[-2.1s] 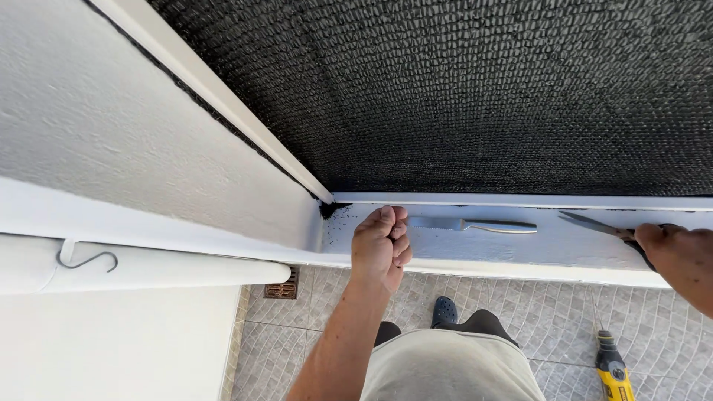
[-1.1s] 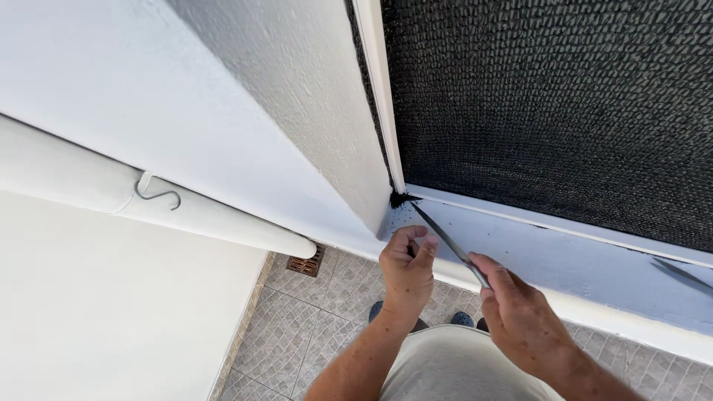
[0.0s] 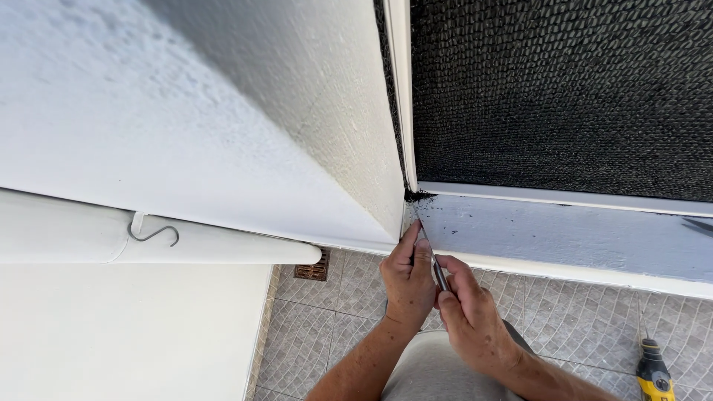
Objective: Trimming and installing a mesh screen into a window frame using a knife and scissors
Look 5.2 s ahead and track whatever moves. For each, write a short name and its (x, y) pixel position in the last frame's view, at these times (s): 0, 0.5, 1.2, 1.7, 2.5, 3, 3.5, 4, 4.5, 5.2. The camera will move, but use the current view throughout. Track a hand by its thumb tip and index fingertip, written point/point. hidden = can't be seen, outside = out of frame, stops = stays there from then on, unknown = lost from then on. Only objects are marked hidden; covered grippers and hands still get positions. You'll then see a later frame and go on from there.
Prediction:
stainless steel knife: (435, 265) (420, 260) (422, 269) (420, 262) (419, 264) (427, 268) (427, 265) (419, 255) (413, 254) (415, 265)
left hand: (423, 242)/(420, 221) (423, 262)/(415, 231) (425, 275)/(421, 246) (422, 265)/(417, 237) (421, 264)/(419, 235) (430, 272)/(428, 244) (432, 274)/(426, 246) (424, 264)/(419, 239) (415, 256)/(416, 234) (419, 256)/(426, 243)
right hand: (447, 294)/(434, 262) (425, 288)/(415, 261) (429, 308)/(417, 273) (425, 294)/(416, 261) (423, 297)/(412, 266) (434, 304)/(425, 268) (434, 304)/(427, 274) (426, 290)/(416, 265) (417, 281)/(411, 254) (413, 277)/(408, 246)

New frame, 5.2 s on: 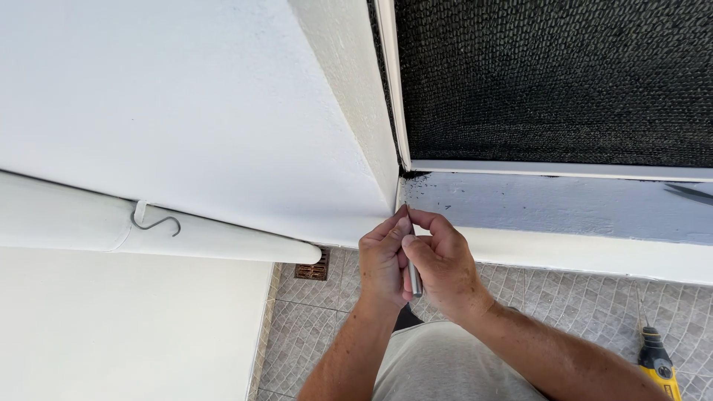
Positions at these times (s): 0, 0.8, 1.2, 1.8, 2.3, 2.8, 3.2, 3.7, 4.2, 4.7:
stainless steel knife: (409, 231) (419, 223) (435, 249) (476, 202) (469, 199) (468, 195) (476, 200) (475, 198) (471, 199) (468, 199)
left hand: (412, 225)/(419, 214) (401, 214)/(410, 250) (428, 220)/(441, 226) (432, 212)/(426, 194) (429, 206)/(403, 180) (432, 201)/(403, 182) (434, 198)/(406, 176) (434, 201)/(409, 176) stops
right hand: (407, 242)/(402, 216) (417, 231)/(401, 210) (447, 276)/(430, 217) (494, 214)/(469, 192) (490, 214)/(465, 191) (486, 204)/(459, 179) (496, 217)/(470, 191) (493, 211)/(470, 187) (490, 217)/(468, 194) (484, 211)/(463, 187)

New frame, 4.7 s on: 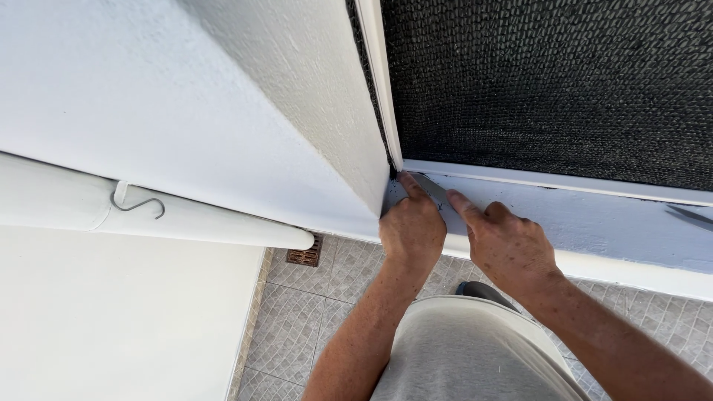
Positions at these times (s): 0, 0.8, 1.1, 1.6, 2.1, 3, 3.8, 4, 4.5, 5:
stainless steel knife: (460, 207) (474, 214) (458, 231) (438, 229) (428, 229) (388, 233) (386, 231) (387, 229) (383, 249) (384, 240)
left hand: (425, 208)/(400, 177) (428, 205)/(406, 176) (423, 211)/(397, 182) (418, 222)/(392, 180) (417, 228)/(392, 189) (390, 226)/(383, 259) (382, 224)/(381, 252) (376, 225)/(379, 254) (372, 246)/(397, 243) (373, 238)/(389, 258)
right hand: (476, 221)/(456, 195) (485, 230)/(470, 206) (466, 244)/(453, 219) (445, 243)/(433, 214) (434, 251)/(422, 220) (384, 238)/(378, 204) (384, 234)/(381, 204) (380, 232)/(387, 204) (378, 257)/(391, 206) (379, 247)/(370, 208)

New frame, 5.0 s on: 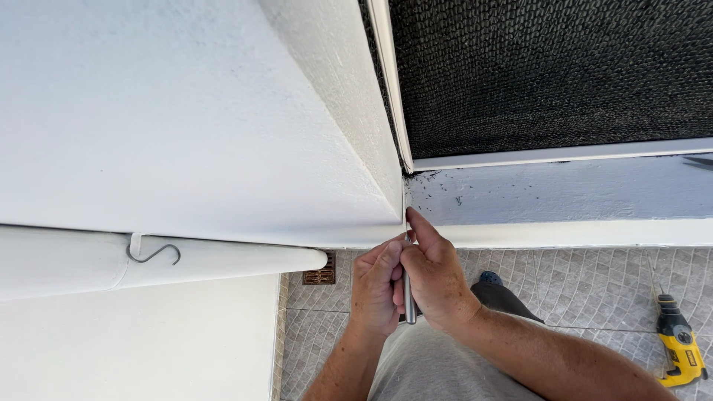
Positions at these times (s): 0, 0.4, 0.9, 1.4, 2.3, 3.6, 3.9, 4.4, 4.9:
stainless steel knife: (408, 244) (403, 235) (407, 238) (425, 248) (417, 237) (415, 247) (416, 243) (410, 240) (410, 236)
left hand: (396, 243)/(416, 260) (393, 233)/(405, 243) (397, 238)/(408, 259) (424, 249)/(435, 271) (413, 234)/(421, 251) (418, 243)/(425, 258) (419, 237)/(428, 249) (412, 238)/(422, 247) (411, 229)/(418, 239)
right hand: (405, 252)/(387, 215) (399, 241)/(399, 205) (403, 243)/(402, 206) (427, 263)/(420, 220) (419, 244)/(412, 208) (415, 266)/(417, 222) (416, 258)/(419, 216) (410, 257)/(409, 215) (410, 244)/(407, 203)

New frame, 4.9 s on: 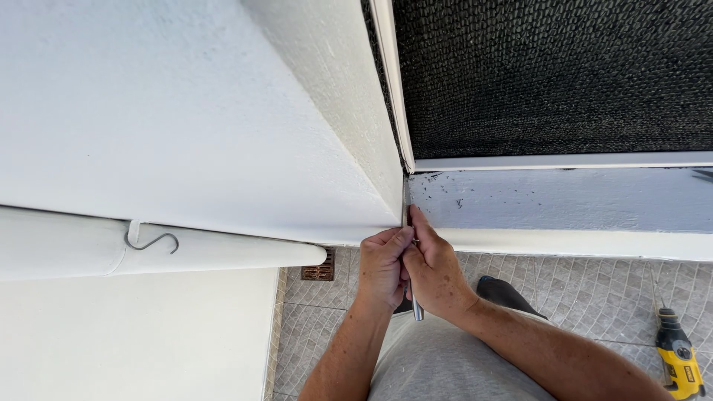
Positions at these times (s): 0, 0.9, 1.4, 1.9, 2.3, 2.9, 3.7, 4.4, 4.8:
stainless steel knife: (410, 236) (413, 244) (409, 236) (408, 236) (415, 248) (405, 235) (433, 244) (481, 198) (483, 194)
left hand: (412, 228)/(418, 239) (416, 240)/(420, 257) (412, 227)/(414, 237) (410, 229)/(414, 239) (418, 245)/(425, 253) (407, 226)/(412, 232) (430, 242)/(439, 250) (449, 211)/(439, 194) (455, 205)/(438, 185)
right hand: (410, 244)/(409, 202) (413, 261)/(413, 219) (411, 242)/(414, 202) (408, 240)/(413, 202) (419, 263)/(418, 220) (406, 243)/(410, 202) (436, 259)/(431, 219) (492, 210)/(470, 191) (492, 206)/(472, 186)

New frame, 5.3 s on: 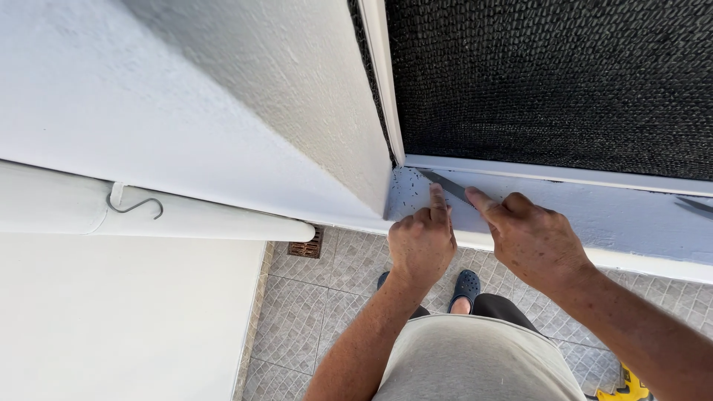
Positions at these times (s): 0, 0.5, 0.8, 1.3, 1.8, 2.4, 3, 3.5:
stainless steel knife: (477, 200) (483, 198) (484, 226) (463, 221) (436, 183) (419, 171) (446, 201) (588, 230)
left hand: (444, 210)/(433, 186) (450, 209)/(440, 183) (457, 223)/(438, 195) (423, 183)/(427, 203) (405, 168)/(419, 184) (401, 163)/(421, 185) (399, 200)/(437, 211) (435, 224)/(452, 253)
right hand: (487, 215)/(469, 193) (503, 218)/(478, 190) (486, 238)/(482, 205) (459, 219)/(432, 221) (458, 173)/(426, 200) (449, 137)/(430, 154) (449, 184)/(438, 188) (579, 242)/(580, 218)

